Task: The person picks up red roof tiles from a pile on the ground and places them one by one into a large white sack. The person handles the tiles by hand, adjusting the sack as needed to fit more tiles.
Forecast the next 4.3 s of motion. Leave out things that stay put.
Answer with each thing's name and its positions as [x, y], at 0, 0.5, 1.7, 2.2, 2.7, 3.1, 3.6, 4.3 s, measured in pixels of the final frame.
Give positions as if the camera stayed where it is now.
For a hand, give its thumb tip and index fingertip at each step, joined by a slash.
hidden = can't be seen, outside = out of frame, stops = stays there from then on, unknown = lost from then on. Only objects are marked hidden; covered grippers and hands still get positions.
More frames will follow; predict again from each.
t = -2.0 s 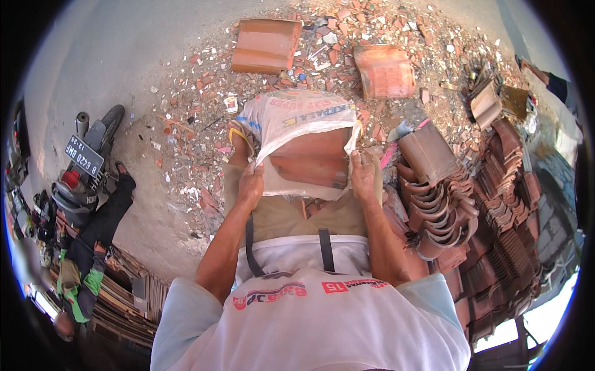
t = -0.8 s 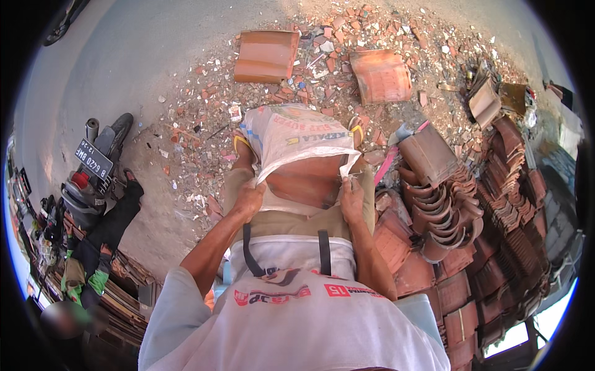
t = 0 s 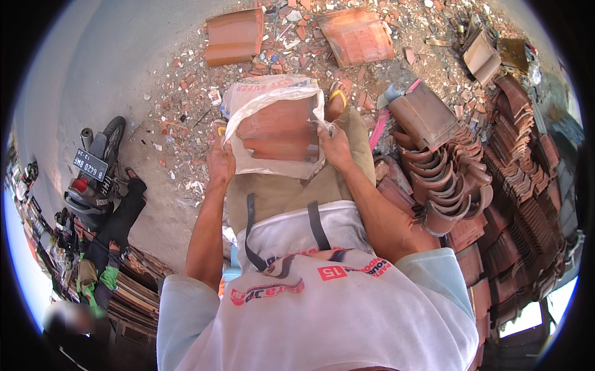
large white woven sack of roof tiles: [274, 122] [275, 123] [278, 124] [274, 118] [274, 116] [265, 113] [262, 113] [263, 118]
left hand: [229, 141]/[224, 136] [306, 135]/[308, 120] [259, 117]/[259, 104] [284, 137]/[271, 118] [281, 134]/[278, 126] [295, 129]/[290, 122] [275, 145]/[267, 137] [255, 215]/[257, 214]
right hand: [320, 127]/[323, 128] [323, 133]/[319, 134] [321, 129]/[317, 131] [288, 113]/[291, 113] [291, 120]/[297, 110] [311, 112]/[300, 103] [320, 98]/[314, 92] [304, 122]/[296, 112]

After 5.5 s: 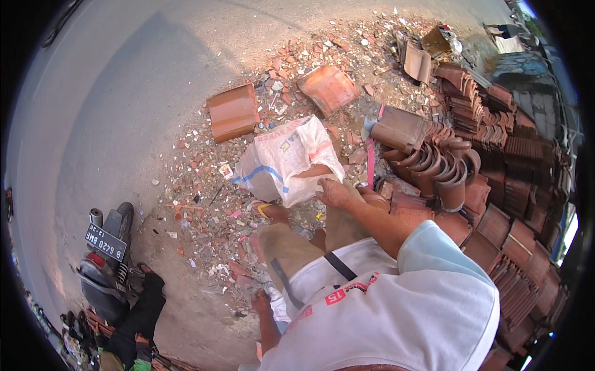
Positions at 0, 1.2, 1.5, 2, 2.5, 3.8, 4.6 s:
left hand: [261, 289]/[261, 287] [182, 184]/[183, 184] [188, 193]/[190, 193] [190, 206]/[190, 206] [187, 219]/[188, 215] [200, 253]/[203, 252] [208, 269]/[211, 265]
right hand: [317, 194]/[320, 183] [296, 274]/[299, 275] [374, 271]/[391, 259] [394, 266]/[410, 239] [333, 234]/[333, 232] [330, 228]/[332, 226] [328, 205]/[329, 202]

